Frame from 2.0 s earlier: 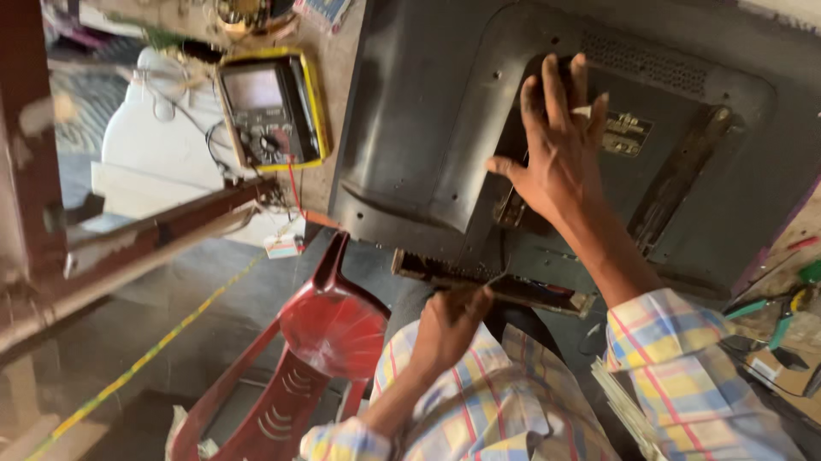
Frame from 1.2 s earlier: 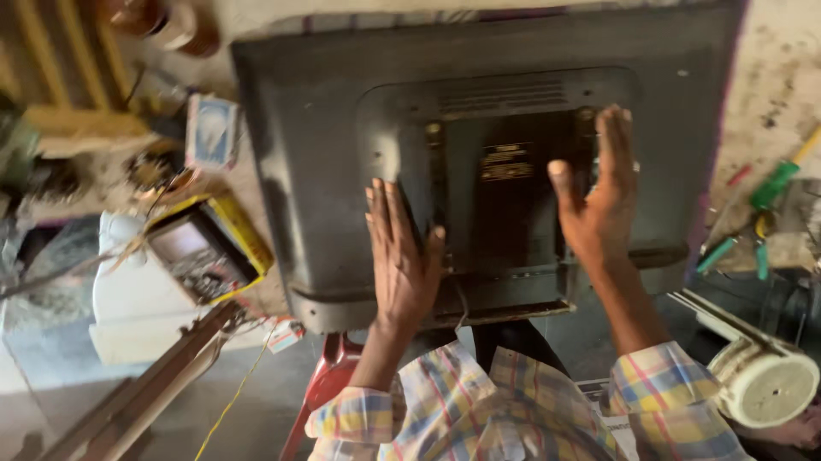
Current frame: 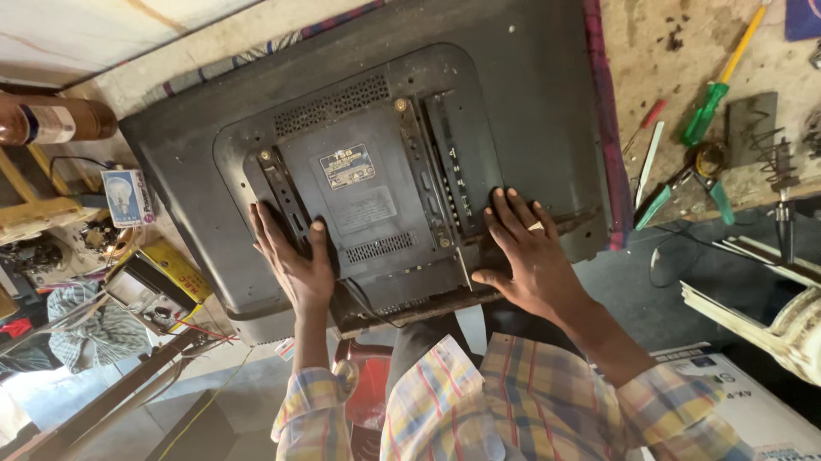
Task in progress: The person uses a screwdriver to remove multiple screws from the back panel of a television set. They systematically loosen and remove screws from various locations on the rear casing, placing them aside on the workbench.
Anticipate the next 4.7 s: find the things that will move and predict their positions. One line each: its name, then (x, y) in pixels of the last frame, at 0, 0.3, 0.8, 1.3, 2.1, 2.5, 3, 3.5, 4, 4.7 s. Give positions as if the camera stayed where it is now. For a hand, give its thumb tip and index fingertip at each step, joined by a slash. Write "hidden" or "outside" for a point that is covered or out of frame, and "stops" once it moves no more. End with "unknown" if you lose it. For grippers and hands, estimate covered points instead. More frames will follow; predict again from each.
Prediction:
screwdriver with green handle and yellow shaft: (718, 87) (718, 87) (747, 74) outside outside (799, 175) (720, 209) (680, 199) (648, 192) (571, 204)
left hand: (319, 224)/(259, 206) (325, 223)/(252, 204) (616, 129)/(625, 107) (707, 29)/(775, 2) (705, 21)/(731, 3) (591, 110)/(601, 111) (533, 193)/(540, 193) (519, 177)/(525, 181) (510, 171)/(522, 167) (502, 173)/(506, 155)
right hand: (474, 277)/(489, 214) (488, 267)/(499, 212) (726, 93)/(760, 85) (802, 157)/outside (820, 203)/outside (797, 222)/(813, 193) (800, 234)/outside (749, 224)/(785, 204) (711, 215)/(747, 199) (605, 217)/(633, 207)

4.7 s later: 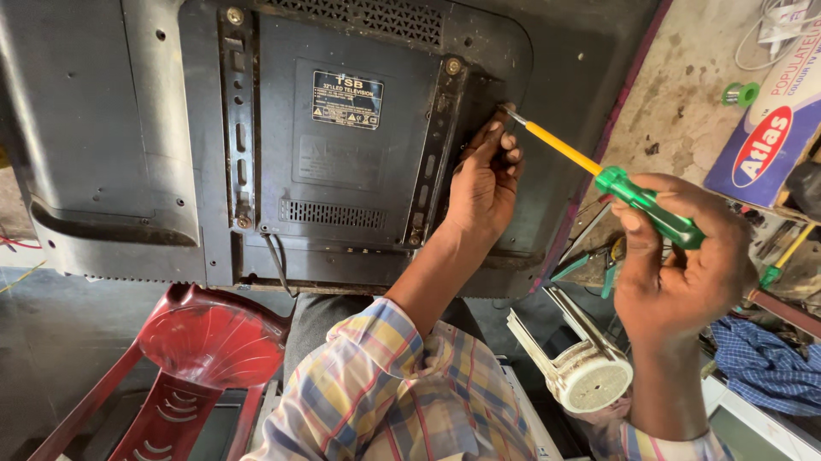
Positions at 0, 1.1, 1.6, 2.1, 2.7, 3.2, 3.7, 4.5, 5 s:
screwdriver with green handle and yellow shaft: (600, 174) (597, 137) (593, 120) (585, 120) (589, 119) (585, 119) (586, 120) (647, 329) (619, 338)
left hand: (497, 129)/(506, 114) (461, 147)/(442, 153) (462, 147)/(441, 151) (461, 143)/(439, 149) (463, 142)/(441, 148) (461, 143)/(441, 143) (410, 132)/(424, 127) (481, 286)/(479, 296) (473, 260)/(473, 278)
right hand: (627, 203)/(665, 202) (581, 143)/(696, 104) (575, 136)/(685, 91) (581, 135)/(664, 79) (587, 134)/(672, 74) (593, 121)/(657, 92) (597, 119)/(649, 103) (665, 352)/(737, 347) (645, 356)/(709, 359)

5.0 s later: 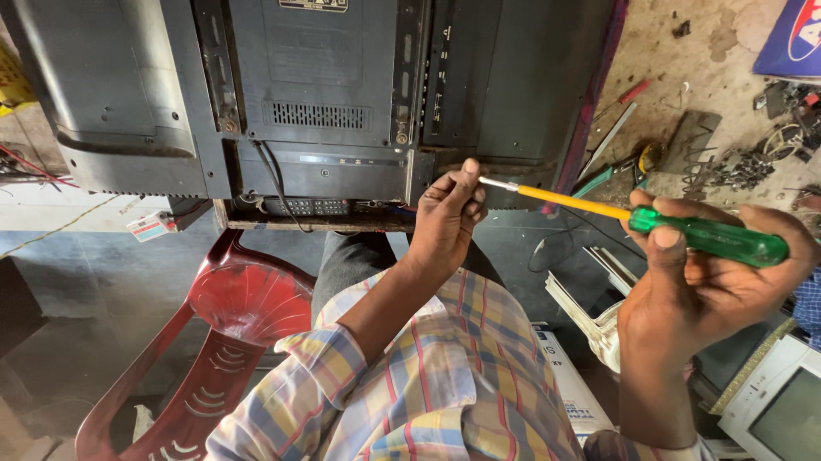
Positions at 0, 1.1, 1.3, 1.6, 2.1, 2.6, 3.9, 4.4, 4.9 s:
screwdriver with green handle and yellow shaft: (629, 215) (538, 205) (520, 198) (514, 198) (514, 196) (501, 184) (508, 140) (508, 134) (512, 125)
left hand: (467, 164)/(469, 186) (461, 162)/(470, 148) (459, 158)/(459, 158) (463, 157)/(463, 161) (468, 163)/(472, 161) (440, 187)/(415, 193) (444, 167)/(401, 177) (447, 162)/(404, 172) (450, 158)/(408, 168)
right hand: (659, 229)/(741, 222) (551, 224)/(611, 218) (528, 215)/(579, 208) (522, 218)/(564, 210) (522, 209)/(565, 203) (502, 193)/(565, 174) (500, 149)/(574, 103) (494, 133)/(571, 99) (514, 138)/(573, 98)

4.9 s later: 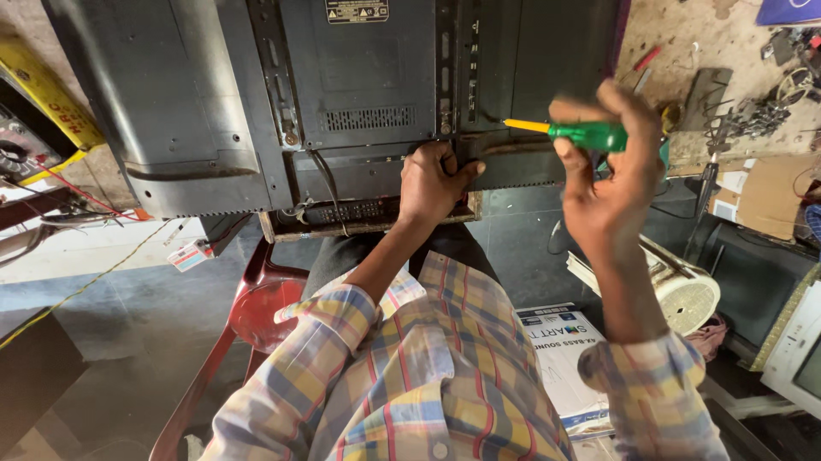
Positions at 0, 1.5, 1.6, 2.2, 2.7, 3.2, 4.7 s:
screwdriver with green handle and yellow shaft: (555, 129) (599, 227) (602, 237) (589, 242) (441, 260) (165, 218) (111, 205)
left hand: (482, 164)/(443, 178) (433, 214)/(445, 207) (442, 211)/(454, 204) (443, 200)/(456, 214) (335, 204)/(355, 209) (232, 179)/(240, 147) (230, 187)/(192, 154)
right hand: (557, 140)/(614, 100) (618, 238)/(682, 225) (625, 248)/(688, 235) (612, 255)/(682, 242) (457, 276)/(519, 264) (194, 225)/(173, 207) (131, 206)/(73, 176)

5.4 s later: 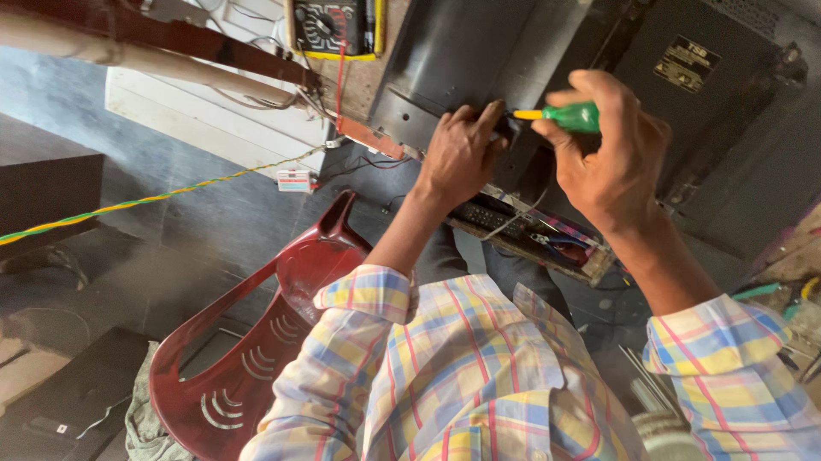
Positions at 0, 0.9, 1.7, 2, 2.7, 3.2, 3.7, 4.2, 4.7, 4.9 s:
screwdriver with green handle and yellow shaft: (548, 115) (562, 114) (557, 106) (566, 118) (564, 106) (584, 95) (569, 104) (592, 92) (601, 83) (579, 86)
left hand: (502, 143)/(496, 98) (503, 158)/(497, 101) (502, 160)/(497, 102) (501, 166)/(498, 101) (483, 176)/(510, 128) (484, 179)/(510, 129) (484, 178)/(513, 129) (510, 181)/(517, 121) (519, 120)/(532, 93) (510, 122)/(508, 115)
right hand: (530, 124)/(577, 74) (546, 116)/(581, 87) (551, 111)/(581, 71) (549, 100)/(603, 80) (559, 110)/(593, 83) (554, 104)/(607, 54) (553, 116)/(610, 64) (567, 93)/(622, 46) (553, 101)/(606, 44) (559, 114)/(592, 47)

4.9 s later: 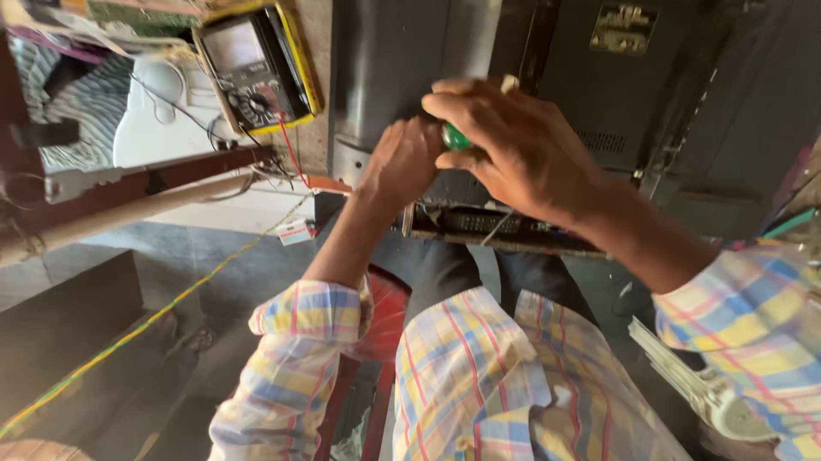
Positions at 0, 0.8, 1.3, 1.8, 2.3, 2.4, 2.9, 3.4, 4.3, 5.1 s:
screwdriver with green handle and yellow shaft: (453, 134) (460, 144) (481, 134) (487, 126) (584, 85) (593, 32) (632, 107) (610, 205) outside outside
left hand: (442, 148)/(438, 141) (421, 153)/(440, 136) (432, 146)/(446, 130) (436, 153)/(445, 124) (437, 160)/(424, 86) (436, 161)/(427, 87) (401, 76)/outside (381, 100)/outside outside outside
right hand: (451, 159)/(443, 103) (447, 146)/(459, 134) (449, 147)/(468, 132) (459, 138)/(463, 127) (517, 79)/(518, 67) (516, 40)/(520, 31) (558, 102)/(562, 91) (553, 195)/(555, 184) outside outside

